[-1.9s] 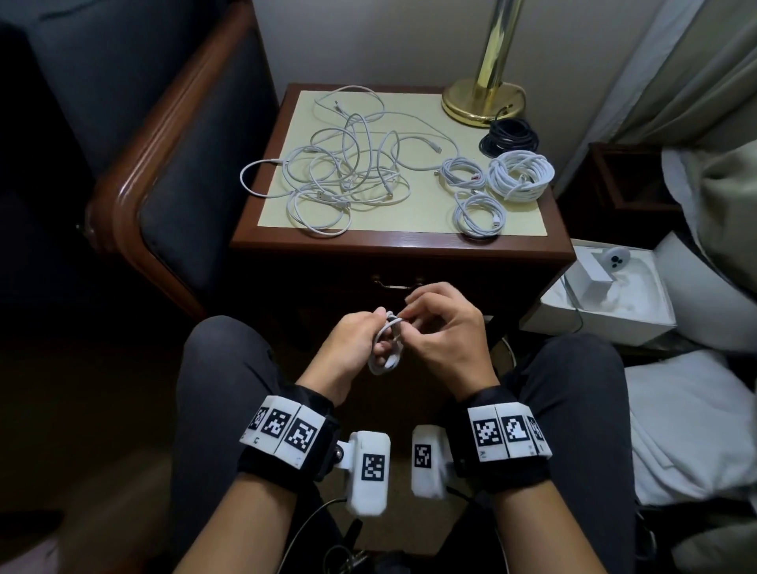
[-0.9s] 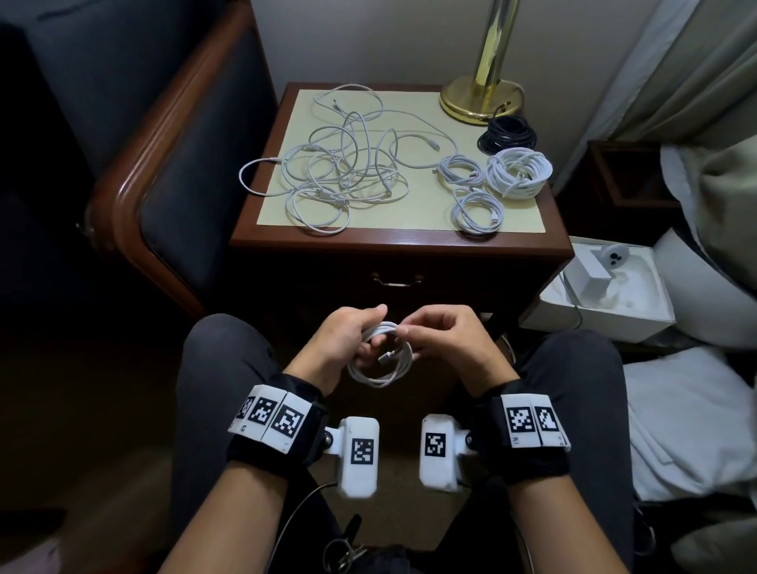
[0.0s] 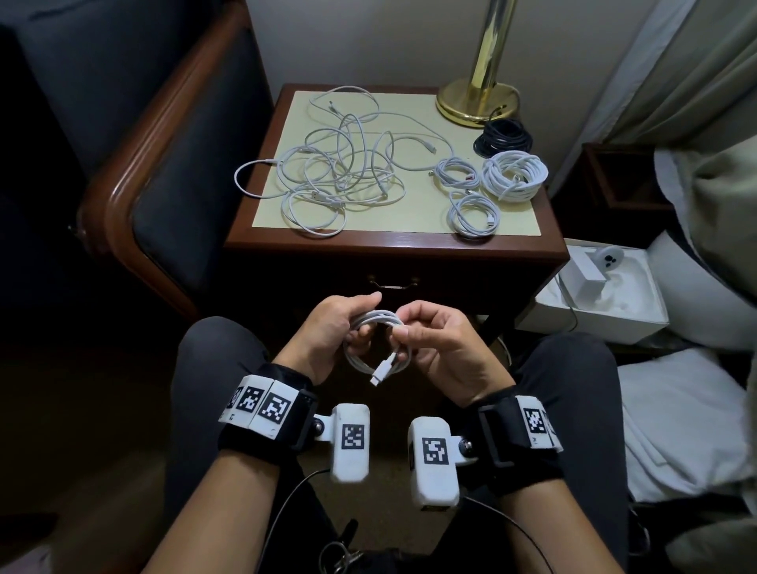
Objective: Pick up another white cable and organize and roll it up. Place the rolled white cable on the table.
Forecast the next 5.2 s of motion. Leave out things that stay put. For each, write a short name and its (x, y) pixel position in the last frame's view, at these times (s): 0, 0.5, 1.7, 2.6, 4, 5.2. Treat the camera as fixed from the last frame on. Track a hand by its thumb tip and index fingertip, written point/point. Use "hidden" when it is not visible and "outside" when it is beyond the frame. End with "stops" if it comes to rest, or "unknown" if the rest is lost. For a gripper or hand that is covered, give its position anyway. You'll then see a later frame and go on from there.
white cable: (378, 343) (388, 308) (466, 129) (444, 144) stops
white cable: (397, 144) (397, 144) (397, 144) (397, 144) outside outside
left hand: (379, 293)/(372, 328) (388, 259)/(386, 286) (327, 194)/(304, 183) (329, 194)/(306, 186) (332, 190)/(305, 179) (452, 2)/(453, 29)
right hand: (395, 331)/(396, 322) (404, 311)/(408, 304) (484, 108)/(486, 115) (451, 137)/(456, 147) outside unknown

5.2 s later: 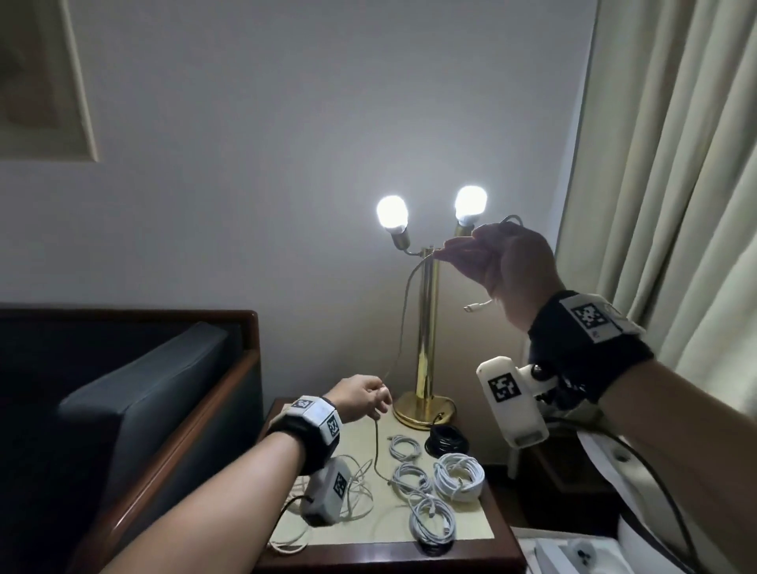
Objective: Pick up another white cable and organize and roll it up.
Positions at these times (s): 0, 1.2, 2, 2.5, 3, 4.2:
white cable: (407, 296) (389, 529) (384, 491) (375, 561) (369, 546) (346, 568)
left hand: (386, 390)/(388, 404) (371, 543)/(363, 564) (254, 461)/(266, 478) (320, 489)/(339, 507) (328, 519)/(349, 557) (305, 542)/(306, 562)
right hand: (475, 241)/(467, 240) (416, 539)/(426, 537) (459, 532)/(467, 538) (402, 567)/outside (408, 550)/outside outside

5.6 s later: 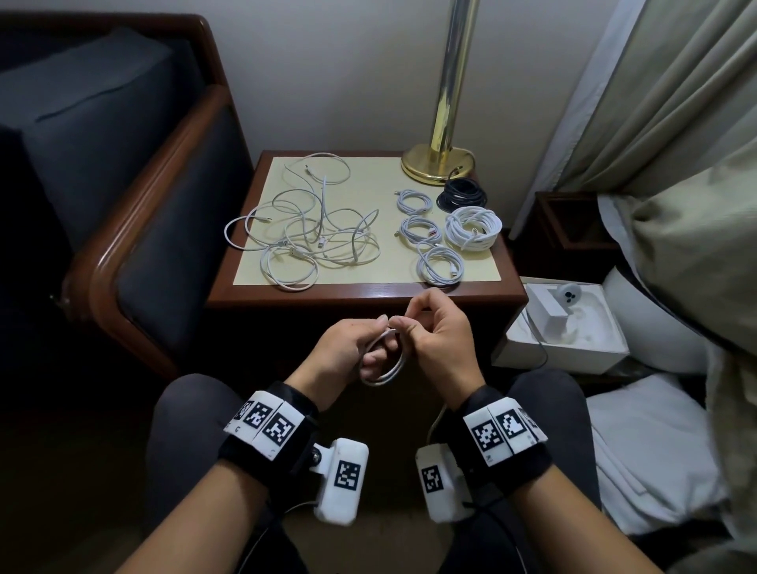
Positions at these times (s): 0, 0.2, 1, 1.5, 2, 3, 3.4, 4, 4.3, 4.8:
white cable: (384, 356) (387, 360) (384, 346) (336, 309) (329, 321) (372, 370) (374, 393) (378, 392) (378, 381) (385, 361)
left hand: (384, 317)/(392, 346) (382, 316)/(380, 344) (362, 314)/(354, 338) (302, 290)/(305, 302) (304, 290)/(328, 304) (376, 338)/(381, 364) (382, 355)/(376, 380) (377, 351)/(356, 371) (369, 340)/(350, 361) (362, 329)/(365, 358)
right hand: (395, 317)/(408, 321) (393, 323)/(403, 325) (397, 339)/(401, 358) (403, 354)/(413, 365) (379, 349)/(398, 376) (369, 354)/(395, 348) (376, 366)/(391, 361) (393, 360)/(393, 359) stops

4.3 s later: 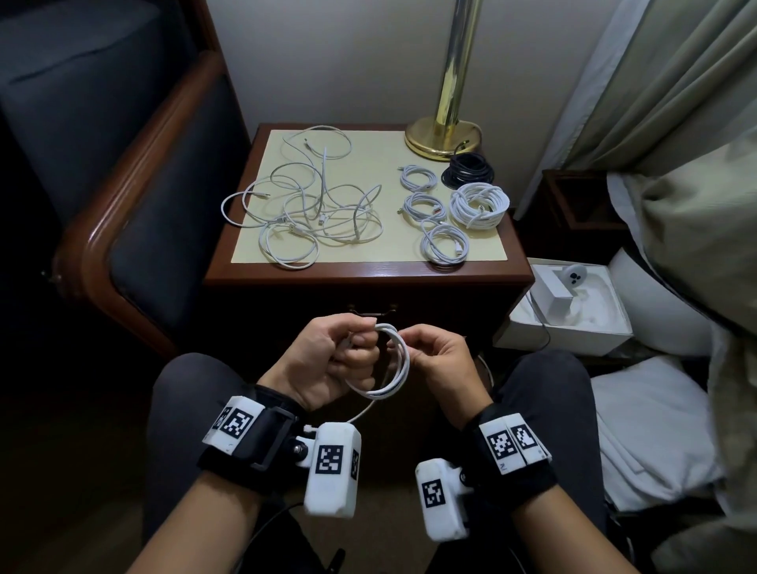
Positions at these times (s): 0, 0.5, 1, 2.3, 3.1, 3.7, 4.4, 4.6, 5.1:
white cable: (381, 361) (388, 340) (387, 341) (360, 323) (381, 329) (374, 339) (374, 356) (371, 350) (377, 377)
left hand: (372, 319)/(352, 341) (364, 308)/(368, 338) (358, 301)/(365, 330) (326, 298)/(339, 323) (351, 312)/(366, 333) (355, 311)/(361, 340) (366, 334)/(374, 354) (363, 329)/(370, 355) (378, 340)/(368, 376)
right hand: (392, 346)/(391, 345) (398, 343)/(394, 344) (397, 336)/(396, 333) (392, 336)/(391, 339) (398, 326)/(394, 342) (386, 340)/(396, 336) (380, 343)/(387, 331) (378, 342)/(387, 336) (384, 350)/(388, 344)

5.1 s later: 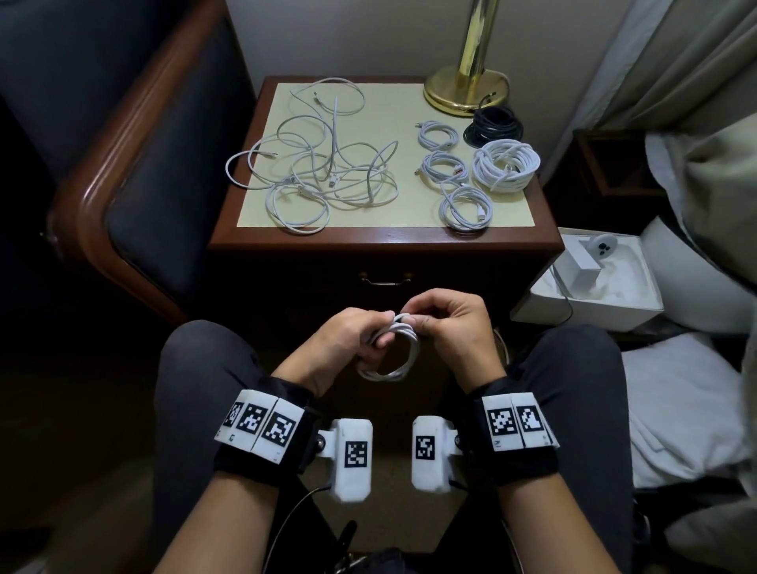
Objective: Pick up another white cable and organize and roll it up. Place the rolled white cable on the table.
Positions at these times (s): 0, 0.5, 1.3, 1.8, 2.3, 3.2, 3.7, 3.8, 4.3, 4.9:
white cable: (392, 349) (387, 344) (386, 334) (387, 285) (434, 172) (394, 125) stops
white cable: (335, 155) (335, 155) (335, 155) (335, 155) (335, 155) (335, 155) (335, 155) (335, 155) (335, 155) (350, 81)
left hand: (393, 310)/(382, 348) (382, 298)/(376, 336) (376, 285)/(376, 321) (376, 248)/(388, 279) (305, 185)/(280, 166) (295, 189)/(266, 176) stops
right hand: (400, 321)/(405, 314) (401, 331)/(397, 325) (398, 311)/(394, 316) (400, 288)/(403, 286) (451, 180)/(454, 177) (402, 104)/(403, 103) (402, 118)/(402, 120) (403, 114)/(405, 118) (336, 121)/(355, 137) (359, 9)/(355, 28)

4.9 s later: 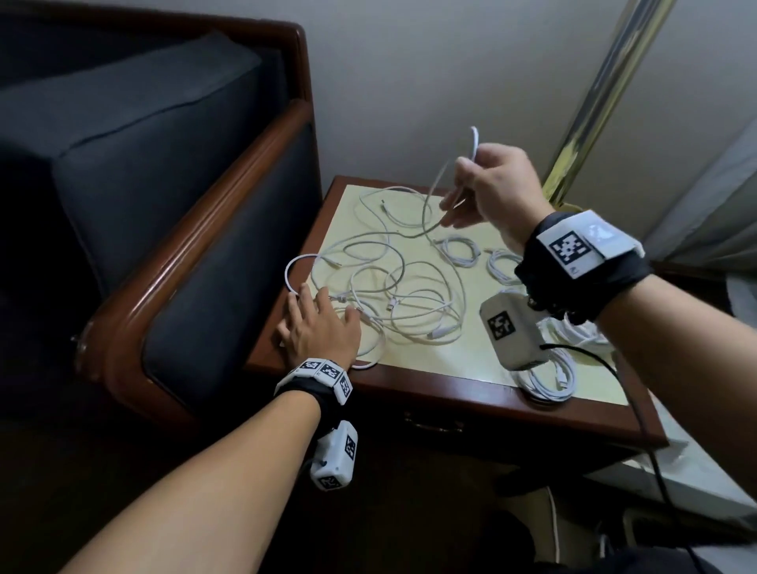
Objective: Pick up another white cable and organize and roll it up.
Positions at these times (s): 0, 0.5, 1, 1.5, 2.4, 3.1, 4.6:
white cable: (432, 219) (501, 105) outside (635, 23) (740, 35) (681, 176) (514, 351)
left hand: (347, 308)/(324, 290) (361, 303)/(341, 289) (450, 238)/(423, 217) (454, 78)/(461, 148) unknown
right hand: (460, 164)/(454, 182) outside/(635, 7) unknown

